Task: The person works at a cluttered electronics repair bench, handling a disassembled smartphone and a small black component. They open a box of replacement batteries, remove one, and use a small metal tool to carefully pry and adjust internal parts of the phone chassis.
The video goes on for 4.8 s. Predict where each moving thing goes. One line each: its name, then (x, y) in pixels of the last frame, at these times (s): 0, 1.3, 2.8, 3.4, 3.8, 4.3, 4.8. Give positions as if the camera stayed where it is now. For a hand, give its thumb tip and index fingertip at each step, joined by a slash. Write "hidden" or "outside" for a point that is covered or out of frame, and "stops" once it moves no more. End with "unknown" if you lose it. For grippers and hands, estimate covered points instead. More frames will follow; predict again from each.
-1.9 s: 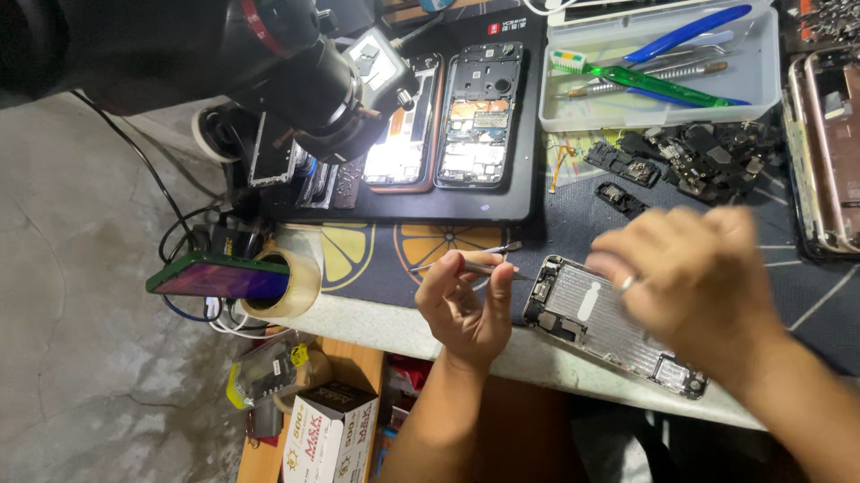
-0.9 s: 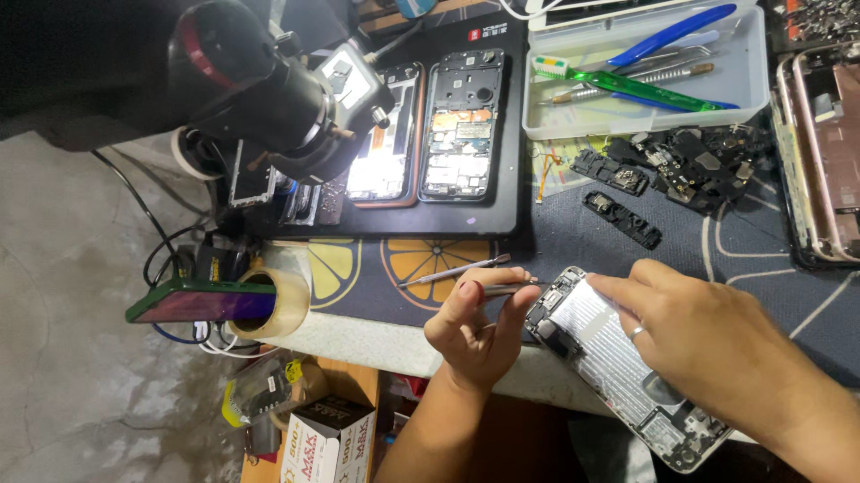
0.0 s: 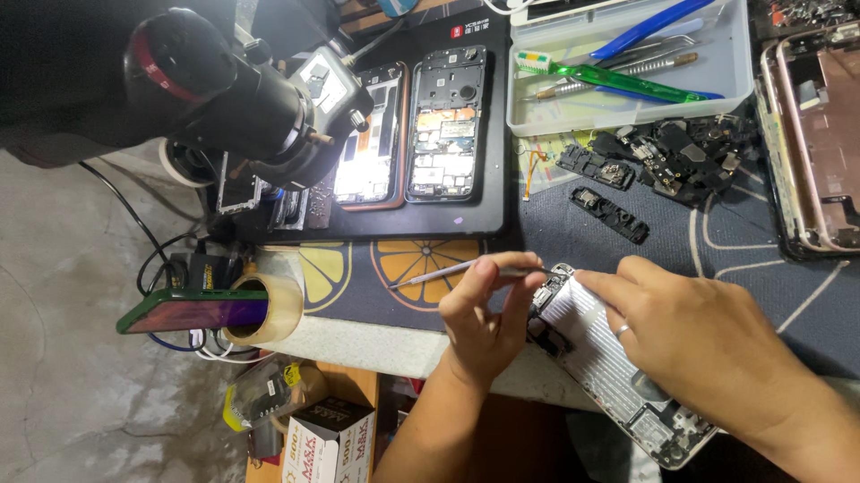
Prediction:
silver phone chassis: (618, 365) (613, 362) (611, 357) (612, 358) (605, 356) stops
precision screwdriver with red cap: (519, 272) (507, 271) (496, 282) (515, 294) (488, 285) (486, 297) (484, 302)
left hand: (534, 278)/(484, 262) (526, 275)/(474, 260) (522, 277)/(473, 271) (543, 289)/(525, 300) (514, 286)/(464, 289) (500, 303)/(443, 298) (500, 304)/(448, 304)
right hand: (614, 313)/(584, 279) (605, 309)/(585, 276) (606, 312)/(586, 276) (606, 313)/(586, 277) (607, 314)/(587, 274) (632, 318)/(565, 274) (632, 318)/(564, 272)

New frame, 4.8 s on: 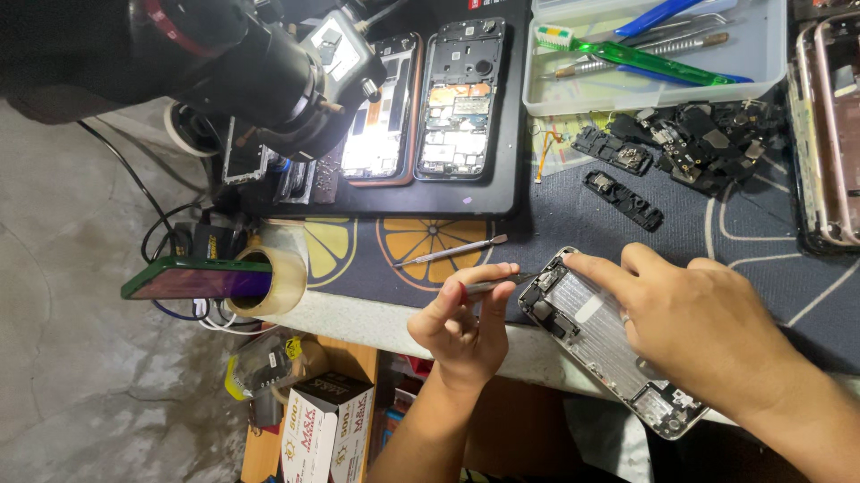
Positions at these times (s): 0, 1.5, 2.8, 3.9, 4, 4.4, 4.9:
precision screwdriver with red cap: (492, 284) (521, 249) (522, 262) (526, 255) (528, 262) (512, 261) (501, 264)
left hand: (508, 287)/(454, 285) (525, 251)/(509, 223) (540, 262)/(507, 239) (540, 267)/(522, 244) (545, 265)/(517, 244) (533, 261)/(494, 249) (523, 268)/(459, 249)
right hand: (642, 306)/(574, 257) (644, 305)/(574, 259) (636, 296)/(575, 248) (573, 290)/(569, 256) (573, 290)/(569, 256) (574, 291)/(571, 260) (567, 281)/(572, 270)

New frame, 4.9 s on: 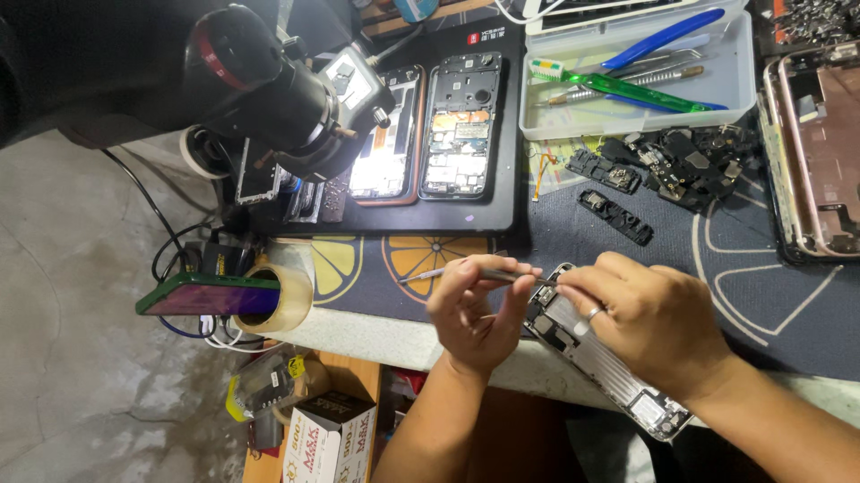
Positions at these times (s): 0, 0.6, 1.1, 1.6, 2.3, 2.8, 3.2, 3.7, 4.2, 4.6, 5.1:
precision screwdriver with red cap: (503, 275) (494, 271) (514, 284) (521, 281) (542, 274) (530, 278) (536, 274) (539, 278) (538, 279) (530, 280) (511, 279)
left hand: (523, 280)/(464, 260) (515, 277)/(453, 260) (537, 284)/(501, 274) (541, 282)/(508, 272) (546, 283)/(537, 267) (553, 275)/(527, 261) (547, 282)/(524, 261) (552, 282)/(529, 264) (548, 286)/(526, 266) (546, 282)/(522, 263) (533, 278)/(491, 264)
right hand: (564, 293)/(568, 283) (599, 213)/(601, 195) (577, 305)/(568, 275) (576, 304)/(568, 276) (580, 302)/(559, 269) (579, 304)/(563, 274) (579, 303)/(565, 275) (581, 303)/(563, 273) (582, 303)/(562, 273) (577, 305)/(564, 277) (575, 306)/(567, 279)

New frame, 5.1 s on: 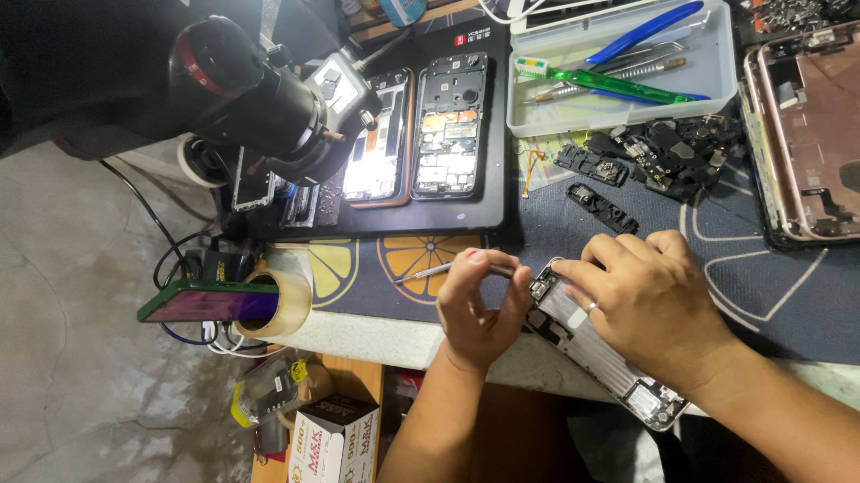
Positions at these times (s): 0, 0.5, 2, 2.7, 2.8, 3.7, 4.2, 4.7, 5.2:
silver phone chassis: (603, 346) (601, 346) (611, 354) (613, 353) (616, 354) (624, 345) stops
precision screwdriver with red cap: (501, 271) (490, 275) (506, 274) (520, 272) (531, 272) (523, 258) (529, 262) stops
left hand: (523, 269)/(480, 257) (517, 277)/(452, 269) (530, 277)/(487, 261) (546, 273)/(509, 262) (547, 274)/(519, 262) (540, 262)/(511, 247) (534, 270)/(511, 252) (537, 275)/(514, 257) (539, 275)/(514, 255)
right hand: (567, 297)/(558, 270) (551, 288)/(557, 277) (586, 282)/(594, 271) (579, 280)/(594, 272) (580, 280)/(593, 270) (576, 270)/(575, 256) stops

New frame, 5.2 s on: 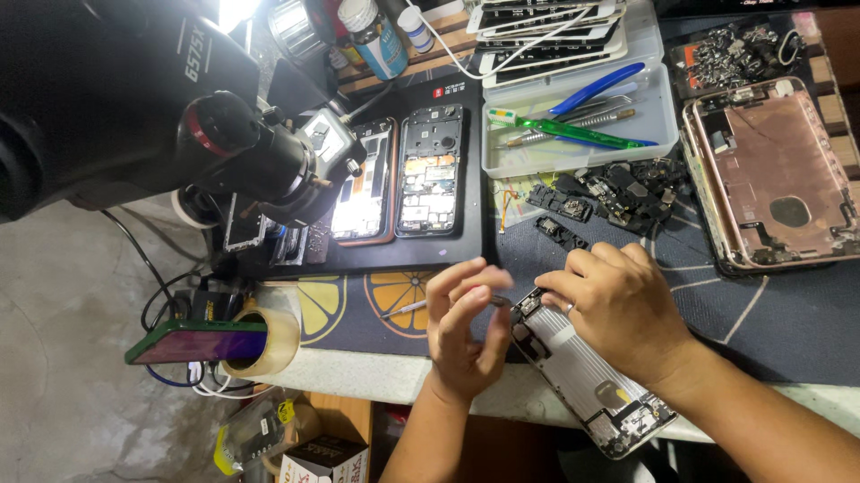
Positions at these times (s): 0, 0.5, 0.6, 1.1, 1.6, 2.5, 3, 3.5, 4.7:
silver phone chassis: (590, 372) (590, 372) (590, 372) (584, 369) (579, 373) (579, 362) stops
precision screwdriver with red cap: (499, 299) (496, 298) (492, 299) (479, 298) (473, 300) (476, 303) (456, 295) (475, 303) (484, 305)
left hand: (509, 307)/(482, 289) (507, 304)/(479, 286) (507, 301)/(479, 283) (501, 298)/(459, 286) (493, 305)/(432, 295) (500, 308)/(441, 302) (475, 299)/(419, 286) (494, 304)/(455, 293) (502, 303)/(468, 297)
right hand: (545, 301)/(543, 286) (545, 302)/(543, 285) (544, 302)/(542, 287) (543, 302)/(541, 286) (527, 309)/(532, 296) (550, 238)/(548, 222) (567, 252)/(552, 239) (539, 318)/(527, 301) (539, 316)/(531, 301)

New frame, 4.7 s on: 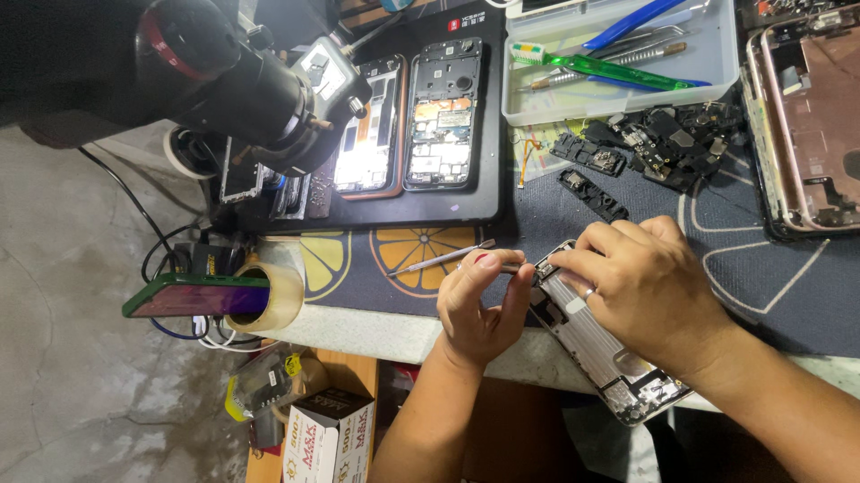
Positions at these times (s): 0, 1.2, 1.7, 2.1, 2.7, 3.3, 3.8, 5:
precision screwdriver with red cap: (507, 267) (515, 265) (525, 264) (521, 265) (530, 265) (527, 263) (523, 266) (479, 269)
left hand: (526, 265)/(490, 257) (536, 264)/(507, 256) (545, 265)/(512, 249) (532, 269)/(502, 246) (546, 267)/(518, 254) (540, 271)/(510, 251) (534, 269)/(504, 249) (502, 273)/(436, 269)
right hand: (565, 280)/(557, 263) (573, 277)/(558, 263) (567, 280)/(564, 270) (569, 283)/(563, 266) (574, 280)/(563, 264) (567, 282)/(561, 263) (567, 282)/(561, 265) (581, 204)/(586, 199)

